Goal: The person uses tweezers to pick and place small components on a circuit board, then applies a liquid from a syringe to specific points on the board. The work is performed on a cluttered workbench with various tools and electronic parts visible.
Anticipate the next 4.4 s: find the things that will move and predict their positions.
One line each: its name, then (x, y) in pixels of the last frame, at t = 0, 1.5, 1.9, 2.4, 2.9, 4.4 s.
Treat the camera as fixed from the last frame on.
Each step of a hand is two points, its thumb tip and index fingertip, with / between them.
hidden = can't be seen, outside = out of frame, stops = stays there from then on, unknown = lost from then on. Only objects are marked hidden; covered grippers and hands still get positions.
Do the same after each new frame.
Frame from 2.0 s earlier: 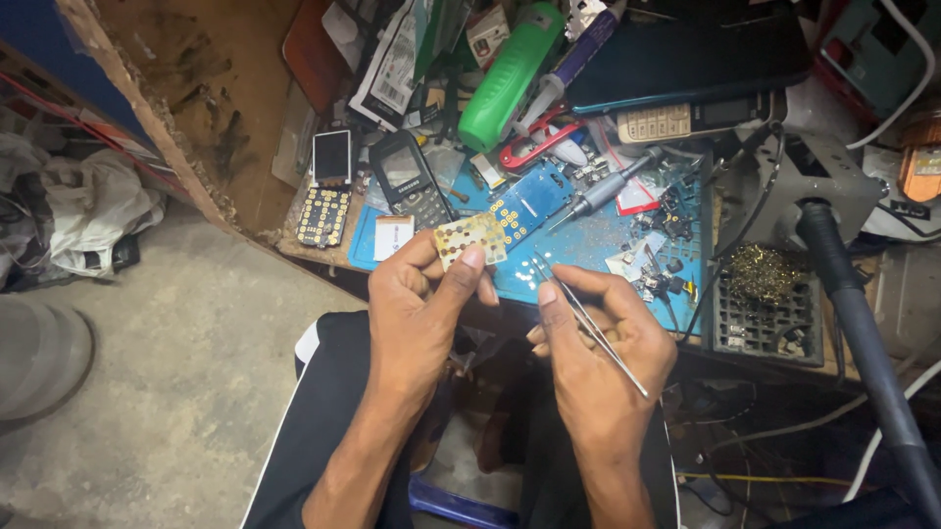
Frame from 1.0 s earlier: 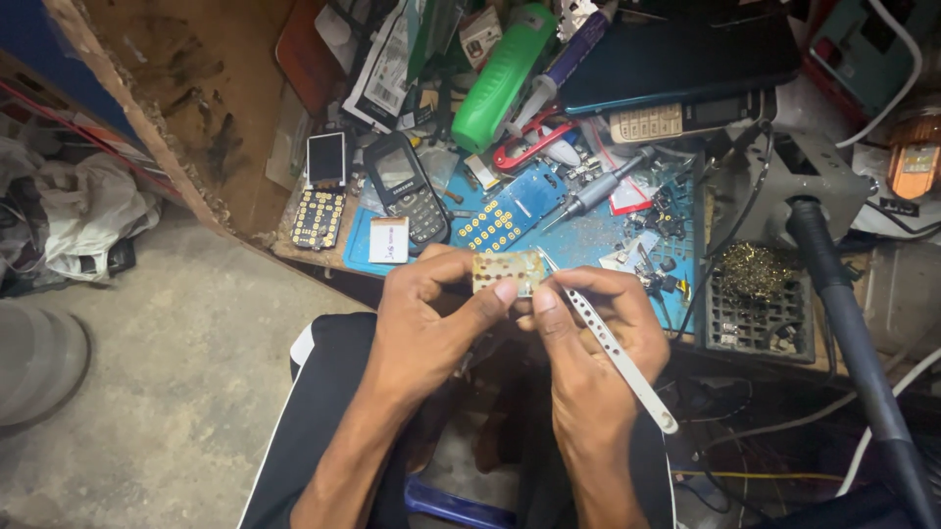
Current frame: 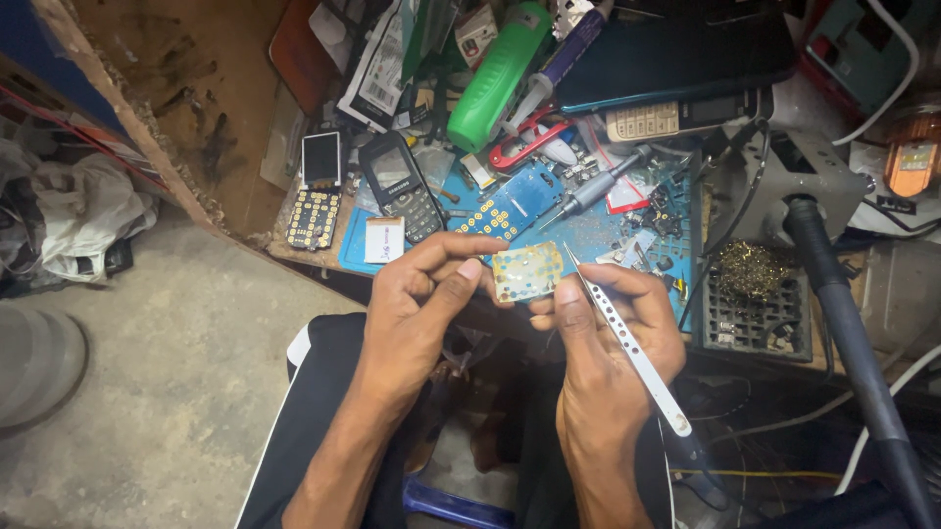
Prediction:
small keypad dome sheet: (526, 272) (528, 281) (528, 299) (542, 285) (511, 288) (490, 279)
perforated metal tweezers: (626, 339) (627, 336) (605, 339) (619, 344) (591, 355) (583, 306)
left hand: (481, 264)/(504, 246) (501, 297)/(507, 261) (498, 302)/(516, 264) (453, 264)/(463, 255) (502, 305)/(500, 293) (467, 274)/(480, 284)
right hand: (564, 285)/(586, 270) (567, 291)/(594, 264) (545, 299)/(572, 275) (555, 296)/(587, 273) (528, 301)/(553, 281) (549, 296)/(589, 232)

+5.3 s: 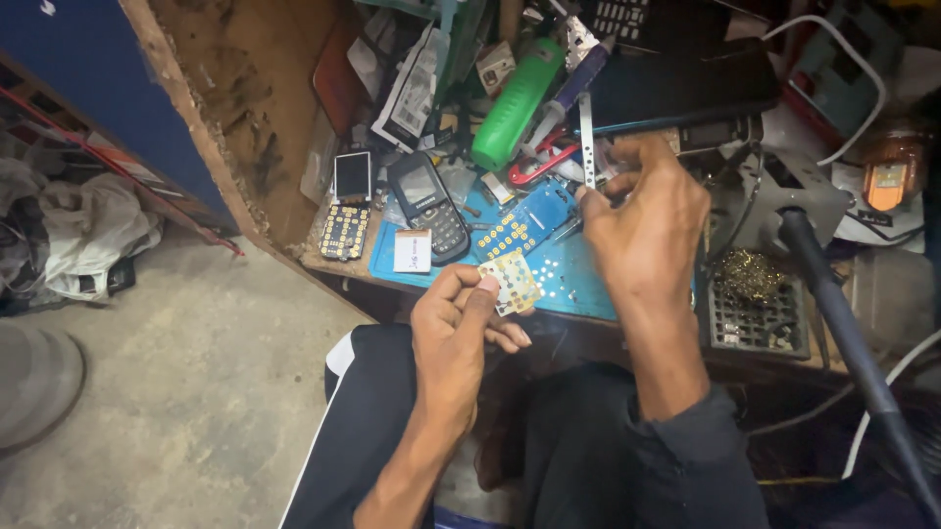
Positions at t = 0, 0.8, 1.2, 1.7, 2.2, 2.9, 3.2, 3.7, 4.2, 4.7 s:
small keypad dome sheet: (510, 284) (510, 280) (463, 282) (474, 276) (473, 279) (494, 282) (512, 286) (543, 316) (557, 323) (540, 332)
perforated metal tweezers: (588, 159) (554, 217) stops
syringe with purple label: (569, 94) (596, 75) (515, 243) (514, 329) (494, 337) (600, 292) (611, 305) (639, 297) (621, 292) (603, 298)
left hand: (489, 278)/(499, 287) (490, 276)/(497, 288) (433, 277)/(460, 243) (446, 287)/(477, 253) (439, 287)/(482, 250) (468, 289)/(477, 288) (491, 290)/(502, 288) (521, 319)/(528, 290) (479, 300)/(485, 298) (532, 330)/(536, 308)
right hand: (586, 186)/(615, 143) (597, 110)/(607, 96) (581, 323)/(586, 311) (574, 396)/(555, 320) (503, 451)/(487, 355) (764, 376)/(597, 301) (771, 386)/(623, 328) (585, 341)/(586, 316) (585, 345)/(581, 345) (570, 349)/(565, 345)

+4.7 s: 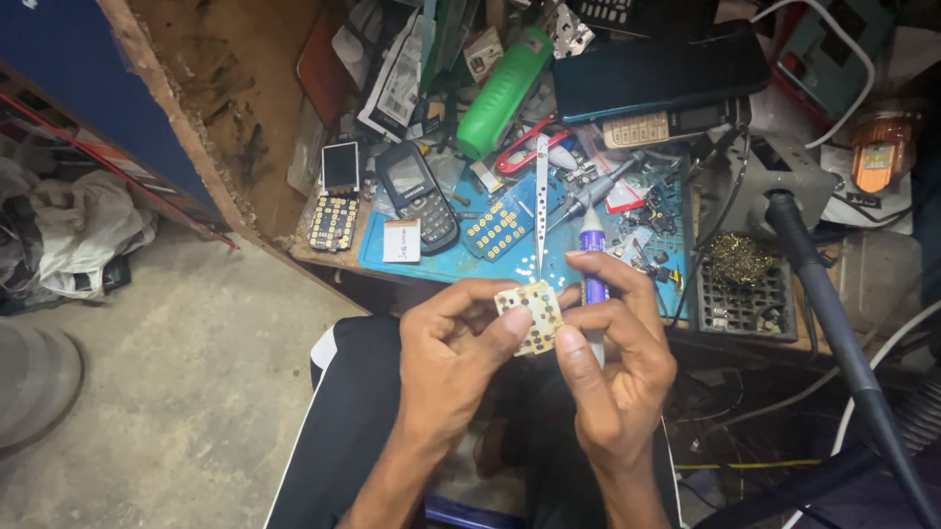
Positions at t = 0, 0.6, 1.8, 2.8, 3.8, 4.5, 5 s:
small keypad dome sheet: (531, 317) (503, 299) (489, 296) (490, 298) (466, 291) (469, 291) (528, 315)
syringe with purple label: (594, 282) (600, 285) (541, 290) (515, 283) (447, 287) (444, 287) (490, 299)
left hand: (523, 316)/(527, 294) (490, 291)/(505, 280) (472, 282)/(495, 296) (471, 286)/(496, 289) (444, 276)/(471, 274) (446, 279)/(469, 281) (522, 306)/(529, 312)
right hand: (561, 334)/(555, 330) (553, 383)/(566, 289) (558, 375)/(545, 297) (517, 370)/(521, 278) (559, 321)/(550, 310) (581, 310)/(571, 296) (560, 313)/(555, 298)

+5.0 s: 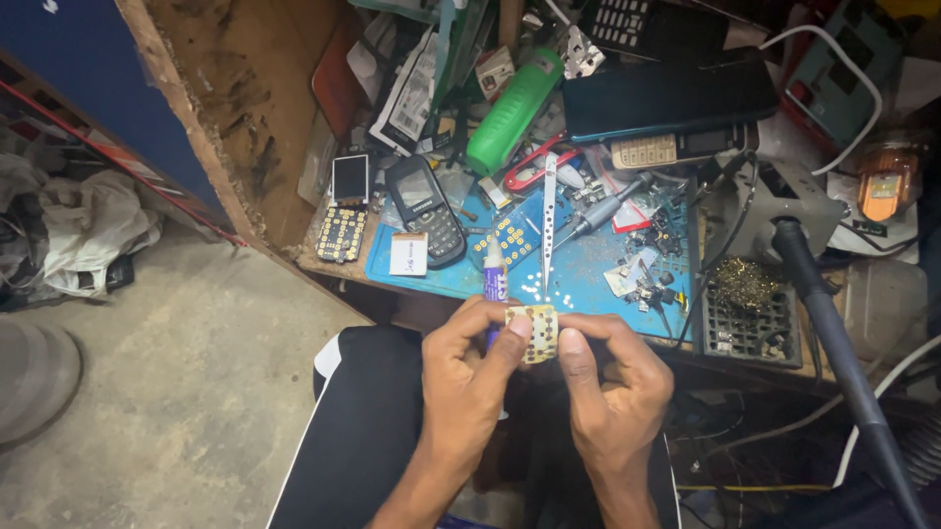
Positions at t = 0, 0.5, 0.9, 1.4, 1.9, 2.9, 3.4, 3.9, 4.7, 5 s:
small keypad dome sheet: (532, 334) (504, 309) (503, 304) (503, 304) (498, 298) (497, 297) (500, 295) (497, 296) (505, 296) (503, 301)
syringe with purple label: (496, 316) (471, 296) (468, 285) (468, 286) (469, 298) (476, 302) (483, 302) (487, 306) (489, 311) (486, 314)
small grey wiping scrap: hidden hidden hidden (514, 173) (551, 258) (522, 300) (512, 295) (508, 280) (508, 286) (532, 287)
left hand: (527, 324)/(533, 330) (493, 302)/(505, 306) (493, 296)/(508, 297) (493, 295)/(507, 298) (487, 296)/(506, 287) (491, 300)/(512, 296) (490, 304)/(513, 293) (491, 309)/(517, 303) (478, 312)/(509, 306) (476, 303)/(508, 294)
right hand: (564, 332)/(560, 317) (540, 198)/(544, 177) (527, 188)/(529, 180) (531, 151)/(538, 153) (562, 252)/(569, 233) (540, 320)/(540, 300) (524, 308)/(532, 290) (511, 306)/(520, 277) (517, 318)/(515, 287) (545, 301)/(549, 273)

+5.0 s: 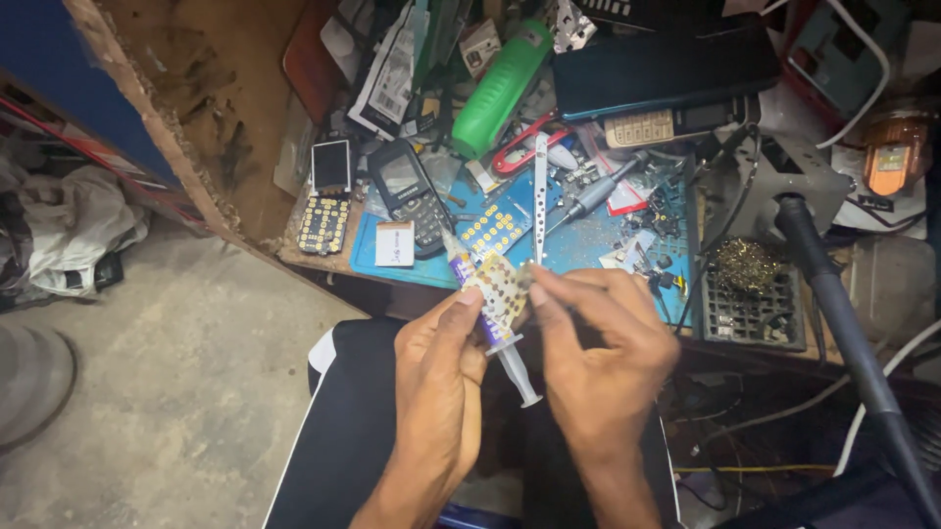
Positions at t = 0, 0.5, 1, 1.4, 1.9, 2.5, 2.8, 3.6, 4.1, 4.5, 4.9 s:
small keypad dome sheet: (497, 289) (495, 285) (492, 284) (502, 289) (517, 300) (517, 299) (517, 289) (505, 286) (494, 281) (507, 290) (509, 289)
small grey wiping scrap: (525, 275) (519, 276) (513, 281) (571, 268) (529, 269) (553, 265) (504, 290) (540, 280) (516, 287) (521, 284) (511, 288)
left hand: (467, 293)/(502, 282) (465, 293)/(499, 277) (464, 298)/(499, 280) (472, 296)/(505, 281) (510, 314)/(525, 287) (503, 310)/(518, 286) (503, 321)/(521, 296) (473, 300)/(505, 284) (467, 294)/(500, 276) (482, 305)/(510, 287) (491, 303)/(514, 283)
right hand: (540, 289)/(543, 260) (535, 299)/(537, 269) (515, 312)/(515, 284) (573, 287)/(582, 261) (543, 289)/(546, 258) (563, 284)/(566, 254) (528, 306)/(520, 275) (560, 297)/(561, 265) (535, 306)/(529, 276) (539, 306)/(537, 277) (533, 305)/(538, 278)

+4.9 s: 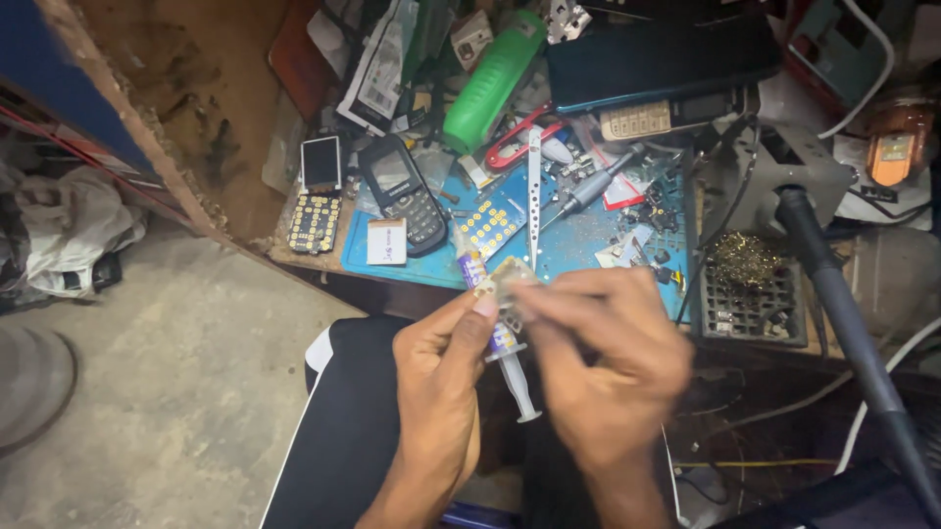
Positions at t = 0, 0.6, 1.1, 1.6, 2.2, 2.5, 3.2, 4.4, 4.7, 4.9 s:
small keypad dome sheet: (507, 288) (493, 284) (491, 283) (496, 289) (503, 306) (523, 345) (475, 285) (492, 296) stops
syringe with purple label: (488, 309) (479, 306) (469, 295) (466, 291) (470, 293) (497, 323) (630, 252) (601, 304) (581, 303) (581, 300)
small grey wiping scrap: (507, 288) (512, 280) (560, 226) (530, 87) hidden hidden hidden hidden hidden hidden
left hand: (489, 303)/(512, 282) (469, 301)/(501, 281) (469, 292)/(499, 276) (470, 298)/(496, 276) (470, 312)/(508, 296) (496, 325)/(525, 334) (456, 285)/(481, 277) (479, 292)/(476, 275) stops
right hand: (530, 305)/(535, 278) (524, 312)/(522, 283) (577, 241)/(583, 218) (561, 89)/(545, 50) (563, 162)/(534, 121) (544, 300)/(483, 265) (574, 282)/(599, 251) (561, 307)/(591, 277) (678, 363)/(564, 277) (739, 363)/(554, 275)

